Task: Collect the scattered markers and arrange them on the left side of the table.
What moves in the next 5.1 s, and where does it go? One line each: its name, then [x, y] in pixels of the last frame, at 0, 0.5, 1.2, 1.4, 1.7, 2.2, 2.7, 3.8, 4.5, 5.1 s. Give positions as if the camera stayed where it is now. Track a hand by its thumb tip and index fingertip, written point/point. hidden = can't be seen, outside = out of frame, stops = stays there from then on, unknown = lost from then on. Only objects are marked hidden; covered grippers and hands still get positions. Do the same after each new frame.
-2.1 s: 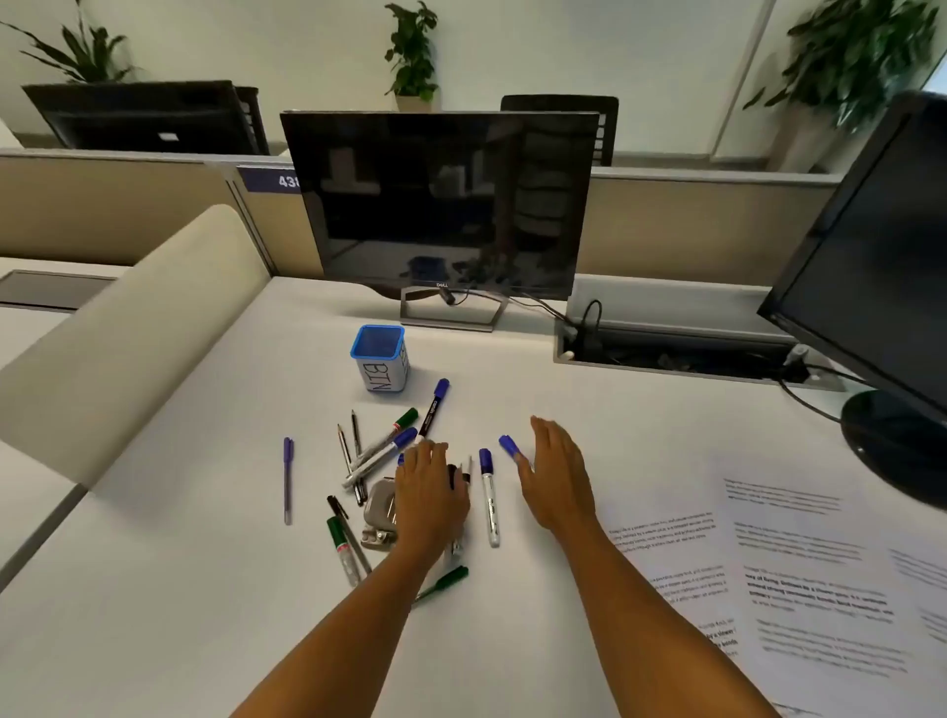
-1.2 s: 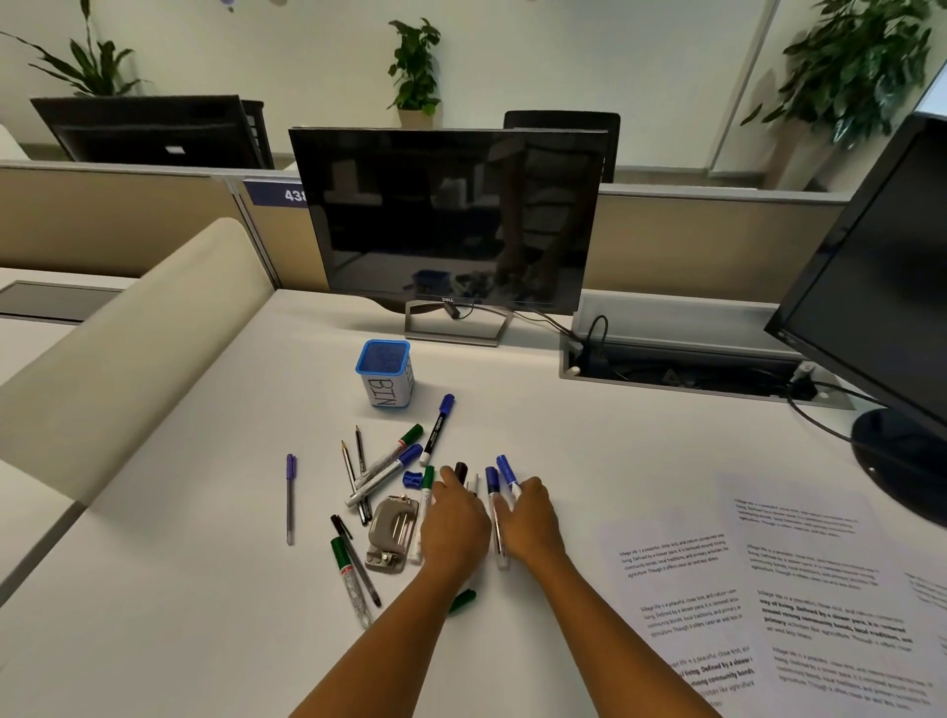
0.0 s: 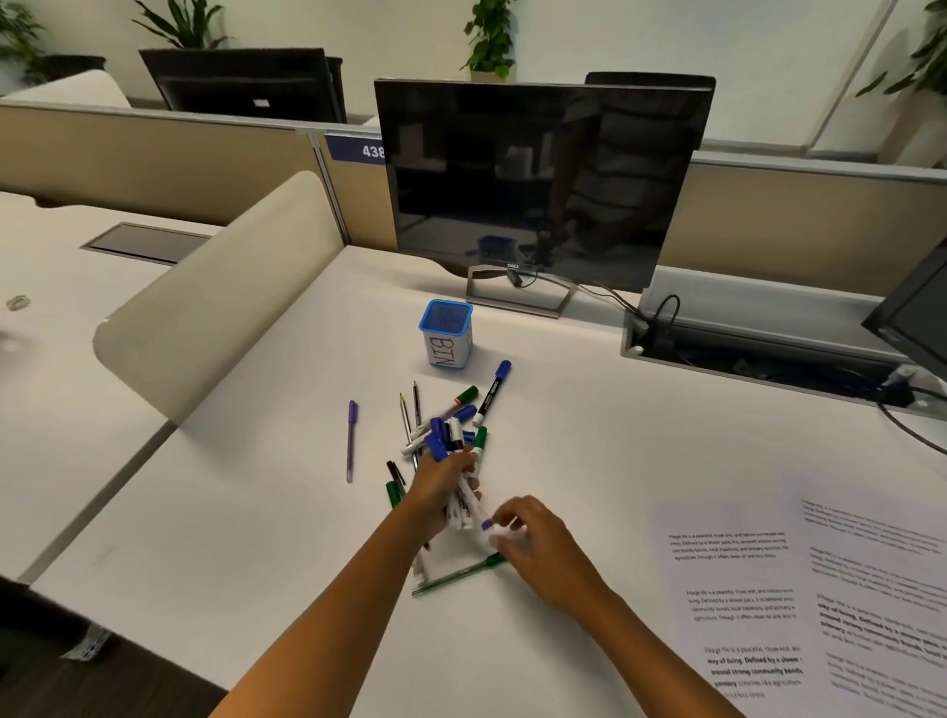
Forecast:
blue-capped white marker: [459, 477] [470, 522] [521, 490] [519, 494] [524, 492] [527, 481] [492, 433] [293, 368] [292, 380] [284, 395]
blue-capped white marker: [447, 474] [480, 473] [512, 466] [505, 477] [510, 481] [494, 456] [477, 430] [289, 364] [290, 371] [281, 384]
black-capped marker: [459, 444] [487, 450] [526, 458] [521, 469] [527, 462] [522, 468] [487, 408] [288, 357] [281, 362] [270, 377]
white pen: hidden hidden [541, 461] [537, 472] [552, 473] [527, 438] [505, 406] [282, 360] [278, 356] [264, 373]
green pen: [460, 573] [508, 531] [537, 478] [535, 490] [535, 488] [535, 486] [501, 412] hidden [294, 356] [282, 371]
left hand: [474, 459]/[471, 459] [523, 523]/[508, 502] [550, 485]/[543, 486] [547, 487]/[541, 486] [543, 487]/[543, 477] [529, 481]/[543, 475] [508, 442]/[495, 424] [304, 374]/[270, 376] [308, 376]/[264, 379] [361, 418]/[342, 410]
right hand: [490, 541]/[490, 528] [514, 525]/[515, 517] [550, 473]/[557, 453] [547, 479]/[549, 458] [545, 477]/[532, 462] [504, 467]/[505, 456] [547, 428]/[548, 420] [517, 450]/[533, 434] stops

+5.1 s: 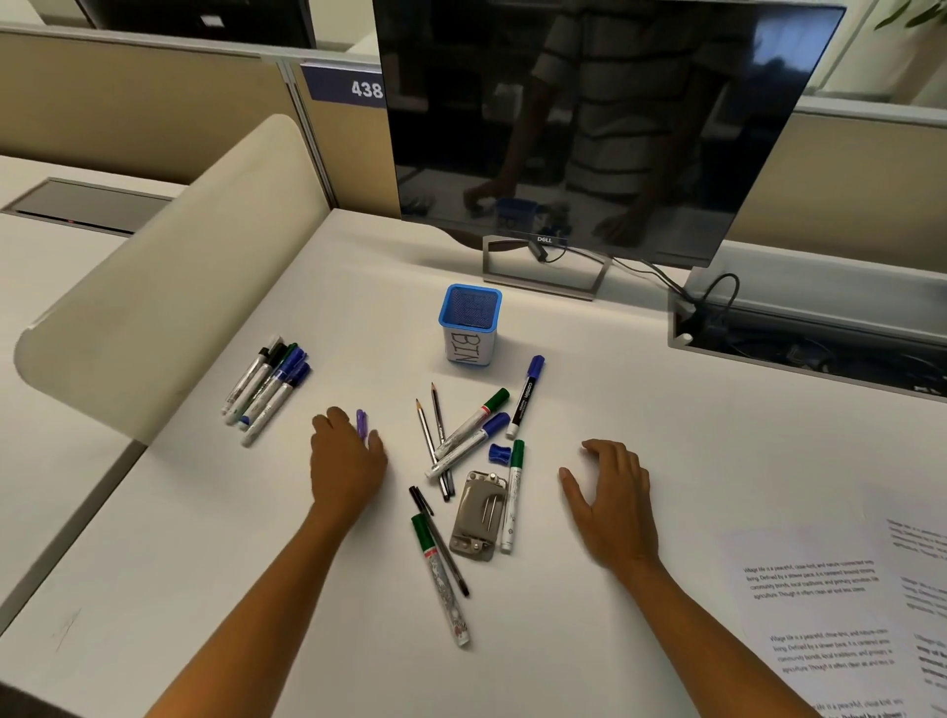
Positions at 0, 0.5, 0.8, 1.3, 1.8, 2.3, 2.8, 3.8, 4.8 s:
purple pen: [363, 429] [365, 472] [415, 526] [426, 517] [470, 413] [487, 396] [504, 421] [598, 487] [602, 513]
green-capped marker with red band: [441, 580] [441, 580] [446, 585] [432, 540] [468, 434] [449, 435] [518, 481] [610, 535] [614, 549]
black pen: [440, 540] [440, 540] [440, 540] [430, 497] [480, 399] [499, 389] [512, 430] [604, 480] [608, 504]
green-capped white marker: [512, 496] [512, 496] [512, 496] [515, 484] [551, 494] [557, 490] [583, 467] [614, 484] [612, 515]
green-capped marker with red band: [472, 422] [472, 422] [472, 422] [472, 422] [472, 422] [486, 407] [514, 428] [593, 513] [589, 522]
blue-capped white marker: [468, 446] [468, 446] [468, 446] [468, 446] [468, 446] [481, 418] [511, 453] [619, 513] [624, 534]
left hand: [372, 433]/[348, 424] [379, 478]/[360, 470] [449, 531]/[409, 541] [424, 542]/[414, 530] [484, 436]/[462, 421] [480, 417]/[471, 403] [529, 424]/[530, 427] [650, 513]/[632, 495] [641, 518]/[619, 519]
right hand: [567, 471]/[583, 451] [569, 471]/[585, 452] [569, 470]/[584, 454] [503, 477]/[530, 482] [550, 470]/[561, 488] [558, 467]/[570, 488] [584, 451]/[573, 467] [589, 526]/[575, 505] unknown

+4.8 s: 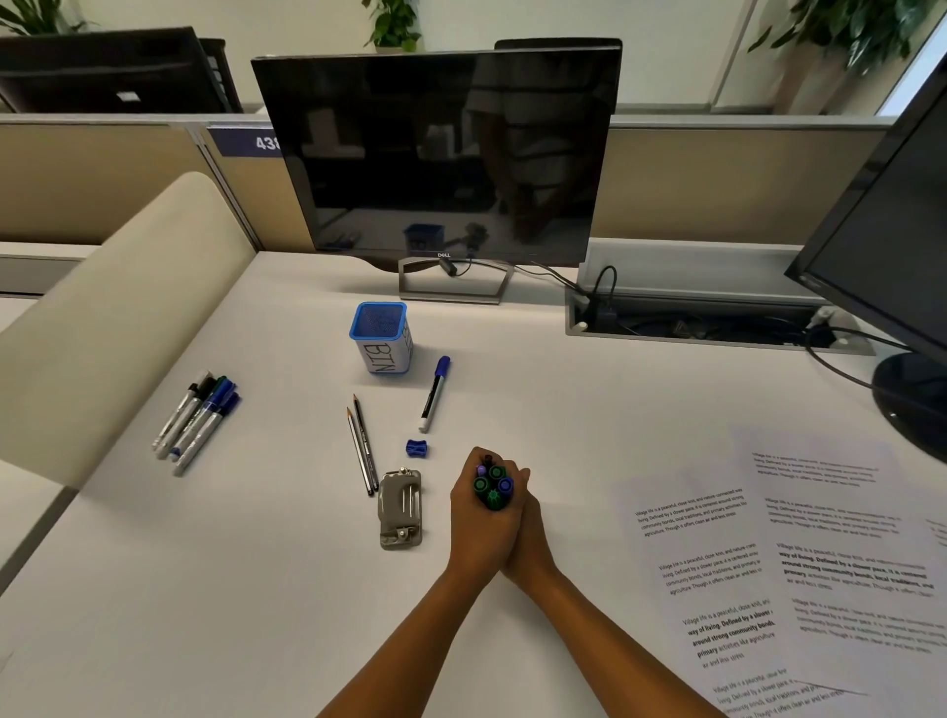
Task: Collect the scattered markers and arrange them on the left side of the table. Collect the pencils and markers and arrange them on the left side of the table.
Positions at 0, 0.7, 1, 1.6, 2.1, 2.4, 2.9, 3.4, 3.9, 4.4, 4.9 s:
purple pen: [481, 471] [360, 415] [322, 410] [264, 403] [227, 398] [227, 399] [226, 398] [227, 399] [211, 420] stops
green-capped marker with red band: [493, 499] [373, 445] [290, 453] [237, 415] [238, 418] [236, 418] [240, 421] [241, 425] [228, 443] stops
black pen: [487, 463] [367, 410] [289, 434] hidden hidden hidden hidden hidden [212, 418] stops
green-capped white marker: [496, 474] [380, 417] [298, 439] [242, 407] [240, 410] [238, 411] [240, 414] [241, 417] [223, 442] stops
green-capped marker with red band: [482, 486] [366, 433] [292, 447] hidden hidden hidden hidden hidden hidden hidden hidden
blue-capped white marker: [505, 487] [386, 431] [304, 442] [264, 420] [234, 404] [234, 405] [234, 406] [235, 408] [219, 431] stops
pair of striped pencils: [363, 446] [363, 446] [363, 446] [363, 446] [363, 446] [363, 446] [363, 446] [363, 446] [363, 446] [349, 415] [337, 430]
left hand: [523, 474]/[504, 478] [400, 426]/[387, 431] [318, 451]/[286, 448] [258, 419]/[214, 387] [267, 412]/[195, 385] [265, 410]/[190, 393] [270, 420]/[196, 391] [268, 425]/[205, 393] [364, 416]/[328, 422] [354, 447]/[346, 426] [362, 404]/[360, 412]

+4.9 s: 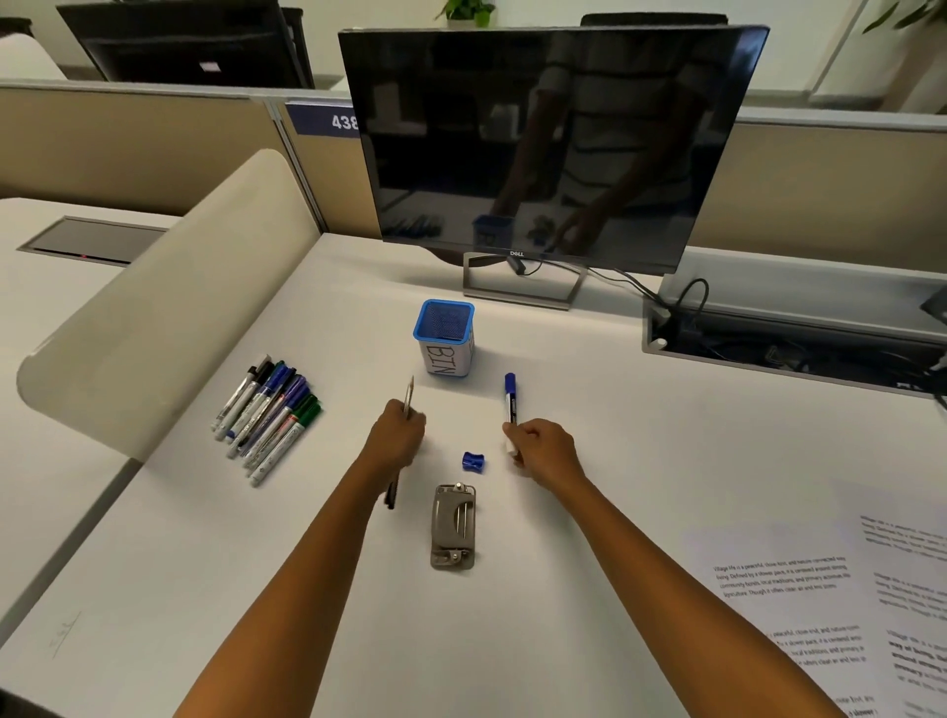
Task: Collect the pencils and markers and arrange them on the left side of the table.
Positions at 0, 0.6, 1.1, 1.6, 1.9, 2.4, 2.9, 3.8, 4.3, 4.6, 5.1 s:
blue-capped marker with black label: [512, 415] [473, 454] [519, 500] [467, 464] [343, 451] [299, 455] [302, 439] [303, 441] [300, 439] [300, 443] [299, 456]
pair of striped pencils: [400, 443] [468, 423] [517, 477] [468, 438] [344, 434] [297, 438] [300, 434] [298, 433] [297, 434] [296, 435] [291, 448]
small blue pencil sharpener: [473, 462] [473, 462] [473, 462] [473, 462] [473, 462] [475, 455] [476, 453] [478, 454] [477, 452] [478, 452] [484, 441]
left hand: [422, 410]/[418, 417] [482, 410]/[493, 420] [548, 475]/[534, 507] [478, 441]/[478, 475] [356, 453]/[338, 456] [312, 456]/[284, 447] [315, 437]/[268, 430] [310, 445]/[275, 432] [304, 452]/[270, 434] [306, 455]/[273, 434] [450, 427]/[444, 408]
right hand: [506, 426]/[509, 442] [506, 482]/[525, 465] [564, 502]/[582, 485] [515, 489]/[508, 465] [496, 467]/[463, 453] [477, 460]/[467, 443] [479, 459]/[471, 442] [479, 459]/[473, 441] [479, 458]/[473, 440] [479, 459]/[475, 438] [484, 452]/[492, 415]

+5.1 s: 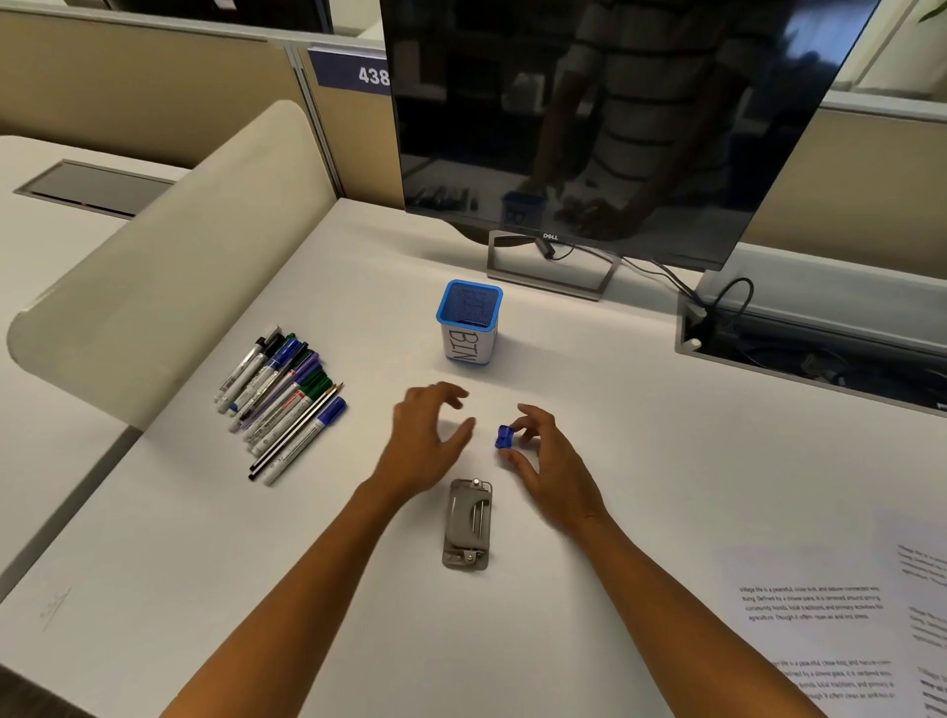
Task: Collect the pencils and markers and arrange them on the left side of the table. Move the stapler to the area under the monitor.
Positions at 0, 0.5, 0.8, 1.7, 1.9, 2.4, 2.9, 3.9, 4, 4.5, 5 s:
small blue pencil sharpener: [505, 437] [500, 443] [362, 398] [289, 392] stops
grey metal hole punch (stapler): [468, 524] [468, 524] [468, 524] [468, 524] [468, 524] [471, 522] [513, 495] [787, 418] [795, 408] [793, 397] [801, 398]
left hand: [471, 421]/[465, 399] [504, 449]/[503, 433] [371, 403]/[369, 389] [297, 407]/[280, 381] [323, 419]/[307, 396] [490, 500]/[446, 506] [522, 493]/[504, 494] [660, 456]/[639, 408] stops
right hand: [505, 449]/[516, 410] [497, 462]/[513, 413] [495, 457]/[520, 407] [501, 452]/[517, 414] [502, 453]/[516, 417] [505, 484]/[506, 473] [502, 579]/[530, 475] [749, 419]/[826, 408] [756, 409]/[833, 404] [755, 393]/[832, 397] [762, 403]/[853, 409]

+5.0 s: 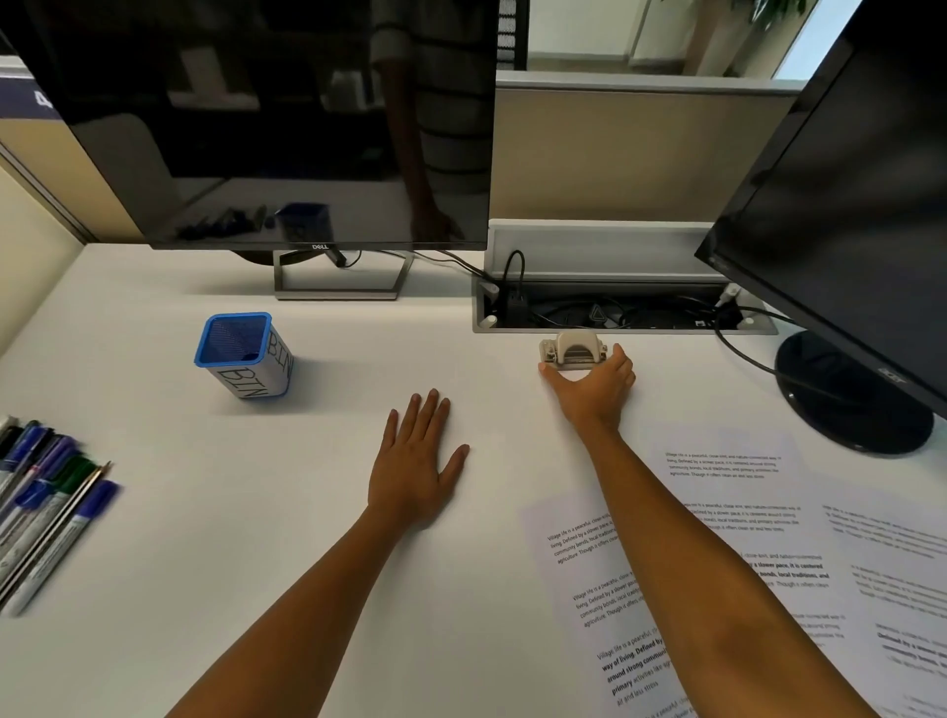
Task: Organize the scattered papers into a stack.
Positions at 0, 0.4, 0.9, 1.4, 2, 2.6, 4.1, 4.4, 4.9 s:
printed paper sheet: [624, 614] [624, 614] [624, 614] [614, 631] [579, 598] [573, 590] [555, 576] stops
printed paper sheet: [759, 554] [759, 554] [759, 554] [726, 566] [699, 551] [689, 552] [551, 554] stops
printed paper sheet: [891, 592] [891, 592] [891, 592] [891, 592] [891, 592] [891, 592] [873, 594] [847, 583] [693, 545]
left hand: [460, 444]/[441, 397] [470, 473]/[447, 420] [541, 536]/[482, 468] [573, 593]/[499, 477] [575, 581]/[501, 481] [554, 562]/[492, 508] [506, 533]/[484, 507] stops
right hand: [545, 362]/[616, 348] [617, 409]/[649, 390] [666, 535]/[691, 509] [648, 579]/[687, 543] [726, 577]/[805, 567] [720, 585]/[807, 574] [805, 622]/[884, 608] [822, 629]/[870, 616] [693, 583]/[702, 543]

